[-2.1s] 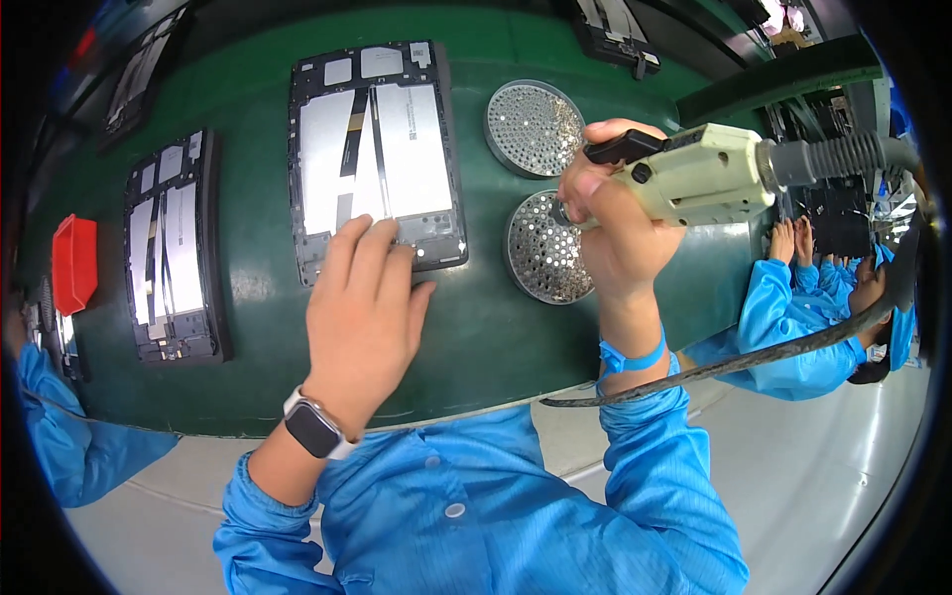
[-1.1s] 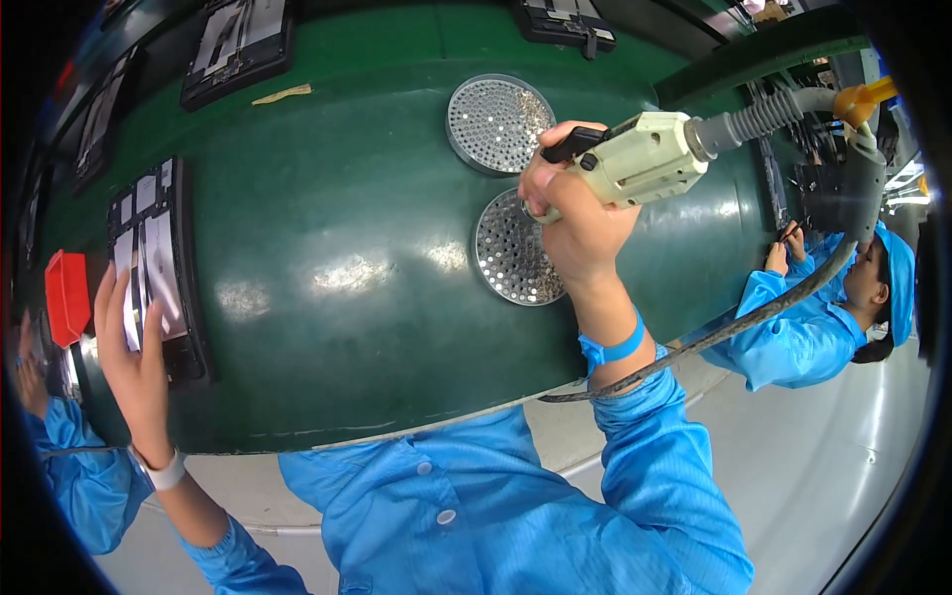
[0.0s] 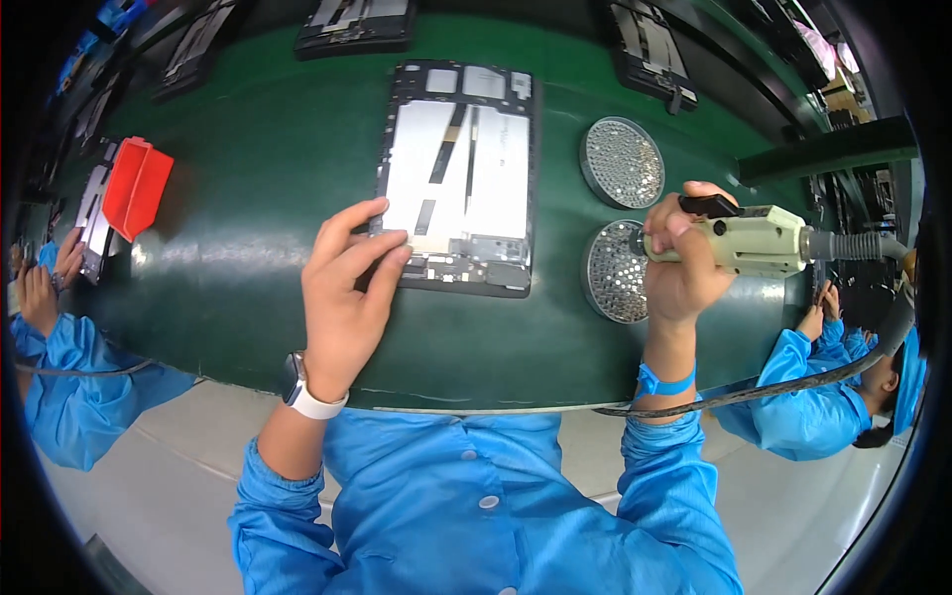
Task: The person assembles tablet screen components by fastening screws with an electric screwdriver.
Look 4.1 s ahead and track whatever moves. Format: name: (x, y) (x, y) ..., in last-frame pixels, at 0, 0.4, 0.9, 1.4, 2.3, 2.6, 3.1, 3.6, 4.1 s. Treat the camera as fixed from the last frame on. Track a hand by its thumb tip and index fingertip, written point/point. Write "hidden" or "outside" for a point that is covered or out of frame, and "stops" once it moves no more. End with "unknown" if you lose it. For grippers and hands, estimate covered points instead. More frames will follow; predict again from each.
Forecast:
pale green electric screwdriver: (751, 241) (746, 249) (742, 261) (703, 257) (754, 256) (747, 250) (742, 256) (740, 247) (748, 221)
tablet screen assembly: (458, 176) (476, 173) (476, 170) (476, 170) (479, 156) stops
left hand: (394, 255)/(395, 235) (508, 308)/(521, 288) (505, 300)/(515, 277) (505, 301)/(517, 275) (507, 277)/(518, 252) (505, 274)/(517, 251) (495, 276)/(514, 254) (500, 271)/(518, 251) (485, 273)/(483, 234)
right hand: (677, 223)/(691, 183) (679, 229)/(688, 186) (631, 246)/(651, 193) (583, 269)/(598, 216) (685, 243)/(697, 204) (673, 240)/(684, 208) (671, 242)/(681, 209) (671, 237)/(680, 205) (655, 215)/(656, 159)

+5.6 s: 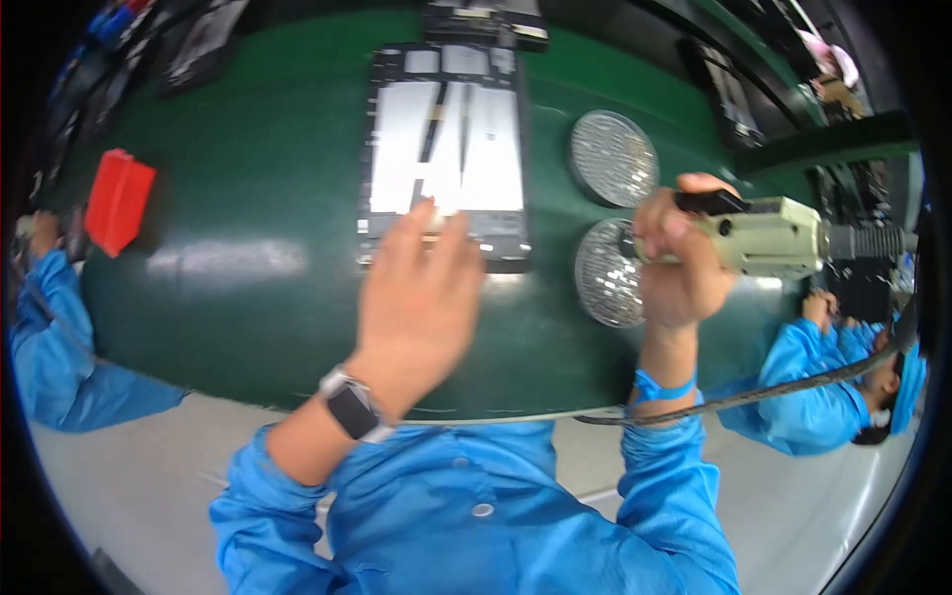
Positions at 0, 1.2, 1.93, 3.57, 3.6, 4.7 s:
pale green electric screwdriver: (759, 238) (740, 244) (744, 229) (722, 208) (722, 208) (636, 203)
tablet screen assembly: (445, 153) (274, 39) outside stops
tablet screen assembly: (483, 21) (483, 21) outside (486, 121) (487, 122) (470, 127)
left hand: (471, 281)/(471, 250) (207, 106)/(208, 88) (394, 29)/outside (470, 250)/(484, 228) (470, 249)/(482, 227) (479, 256)/(488, 233)
right hand: (674, 219)/(689, 174) (649, 221)/(671, 183) (651, 212)/(674, 185) (641, 198)/(659, 167) (639, 199)/(659, 168) (526, 202)/(545, 167)

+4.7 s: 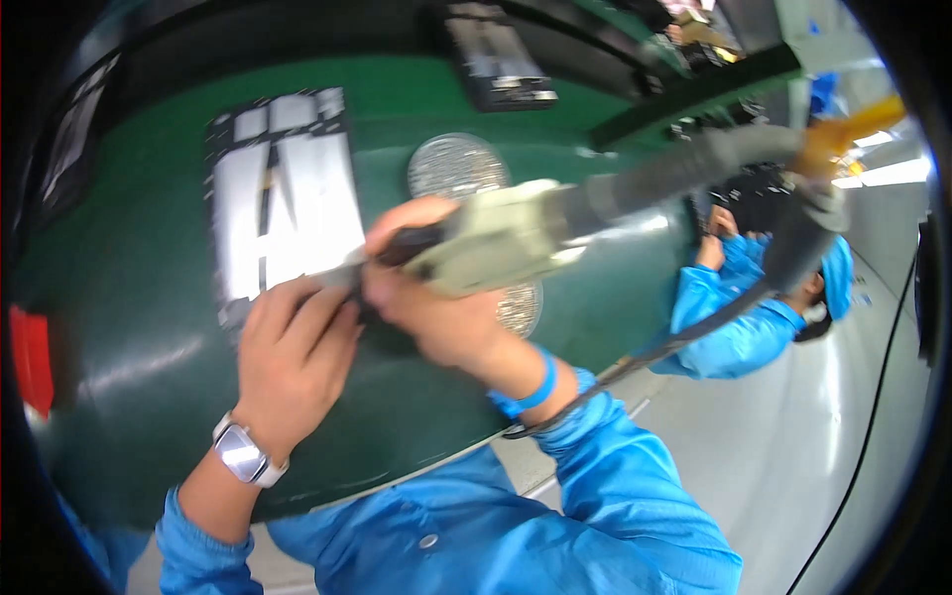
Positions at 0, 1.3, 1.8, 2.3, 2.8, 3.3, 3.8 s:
pale green electric screwdriver: (498, 238) (608, 208) (605, 206) (583, 214) (489, 247) (564, 216) (655, 256)
tablet screen assembly: (286, 205) (297, 201) (291, 212) (253, 235) (247, 230) (261, 232) (292, 229)
left hand: (347, 332)/(347, 309) (338, 331)/(338, 312) (339, 336)/(338, 313) (331, 336)/(320, 300) (334, 335)/(324, 311) (322, 331)/(325, 305) (313, 336)/(319, 311)
right hand: (371, 277)/(380, 231) (526, 214)/(530, 177) (518, 213)/(527, 181) (424, 254)/(406, 173) (355, 292)/(343, 224) (399, 264)/(395, 192) (547, 249)/(549, 190)

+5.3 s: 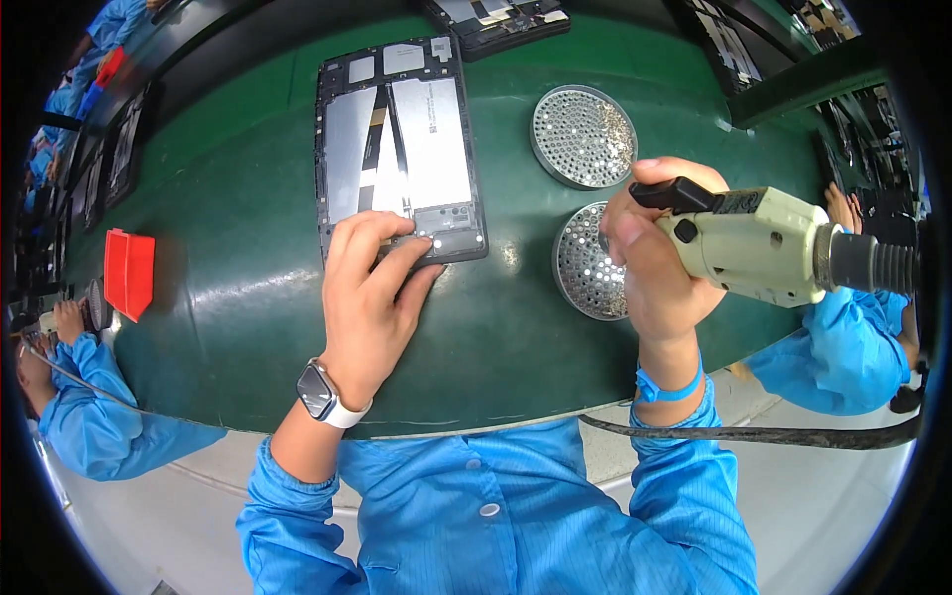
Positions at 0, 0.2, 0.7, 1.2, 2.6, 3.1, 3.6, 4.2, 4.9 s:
pale green electric screwdriver: (747, 245) (748, 245) (739, 244) (716, 236) (734, 201) (766, 265) (703, 287) (584, 284) (690, 227)
tablet screen assembly: (397, 153) (398, 146) (320, 107) (262, 35) (270, 0) (270, 0) (270, 0) hidden hidden
tablet screen assembly: (498, 18) (498, 18) (498, 18) (498, 18) (489, 66) (516, 17) outside (486, 11) (439, 48)
left hand: (427, 270)/(421, 243) (429, 269)/(423, 245) (339, 206)/(327, 182) (267, 87)/(261, 68) (336, 191)/(330, 154) (340, 194)/(333, 154) (397, 221)/(392, 179) (387, 232)/(396, 186) (388, 224)/(401, 192)
right hand: (627, 219)/(643, 161) (628, 217)/(640, 159) (616, 219)/(629, 162) (614, 220)/(632, 169) (709, 169)/(799, 156) (720, 187)/(812, 180) (697, 264)/(758, 127) (842, 229)/(872, 195) (582, 157)/(615, 94)

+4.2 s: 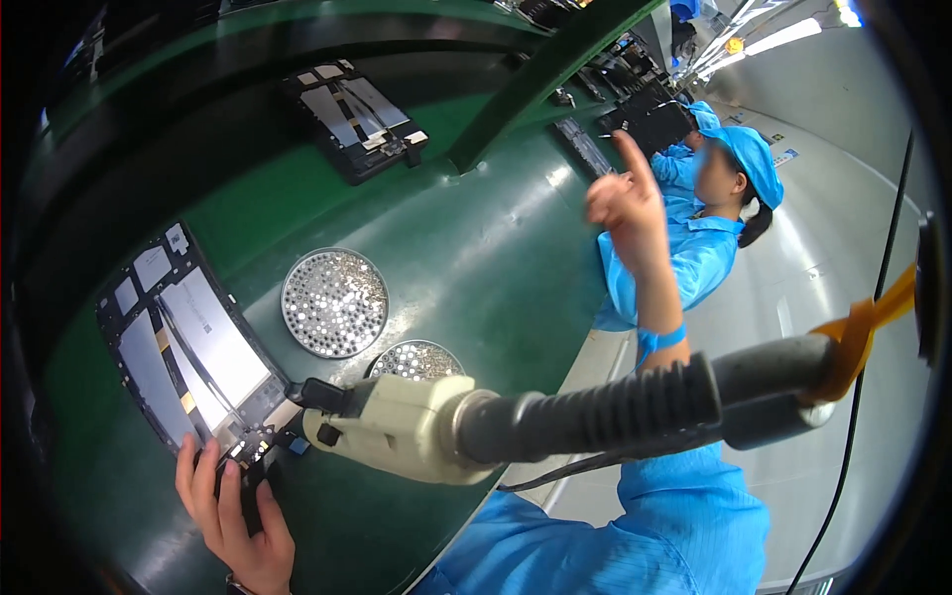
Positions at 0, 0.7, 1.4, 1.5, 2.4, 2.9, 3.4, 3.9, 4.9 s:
pale green electric screwdriver: (409, 427) (454, 322) (412, 320) (407, 320) (400, 333) (404, 336) (448, 322) (539, 306) (577, 323)
tablet screen assembly: (193, 350) (182, 368) hidden hidden (166, 370) (170, 371) (168, 375) (171, 363) (163, 360)
right hand: (587, 195)/(602, 138) (336, 369)/(327, 294) (318, 366)/(302, 290) (317, 369)/(300, 289) (305, 395)/(302, 218) (300, 384)/(308, 207) (318, 396)/(326, 223) (349, 365)/(355, 270) (346, 382)/(356, 266)

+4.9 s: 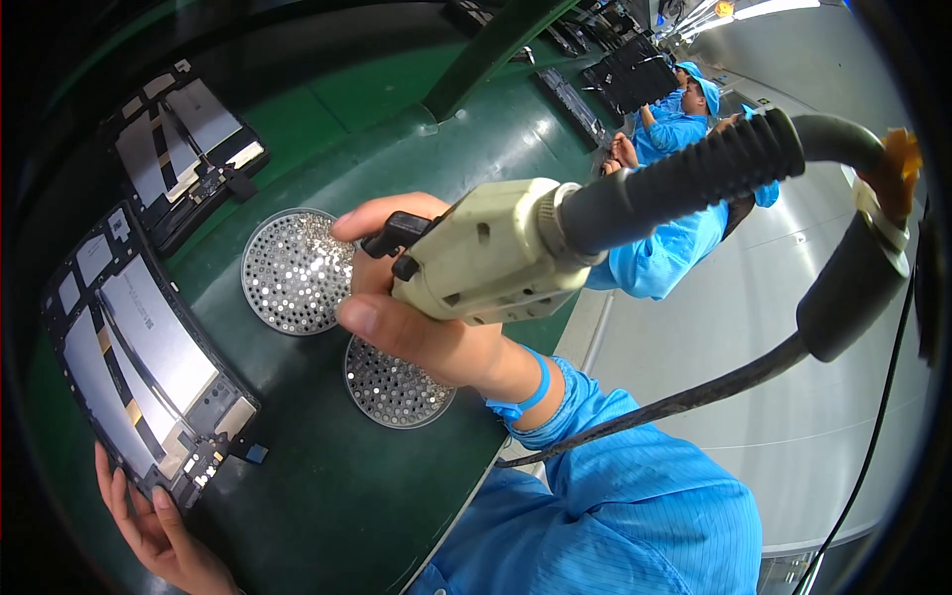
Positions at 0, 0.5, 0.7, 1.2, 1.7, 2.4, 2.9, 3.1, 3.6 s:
pale green electric screwdriver: (495, 253) (487, 209) (438, 160) (429, 189) (439, 199) (514, 205) (496, 220) (489, 227) (516, 274)
tablet screen assembly: (146, 360) (141, 358) (136, 375) (139, 378) (140, 384) (150, 391) stops
left hand: (143, 491)/(111, 459) (158, 478)/(118, 445) (170, 512)/(130, 477) (244, 540)/(232, 522) (275, 505)/(267, 483) (290, 492)/(281, 473) (300, 484)/(298, 464) (293, 482)/(283, 460) (311, 491)/(298, 470)
right hand: (344, 313)/(345, 213) (370, 258)/(363, 210) (340, 208)/(326, 188) (340, 235)/(334, 205) (351, 244)/(344, 207) (397, 275)/(356, 196) (358, 338)/(313, 237) (357, 342)/(311, 246) (395, 393)/(332, 295)

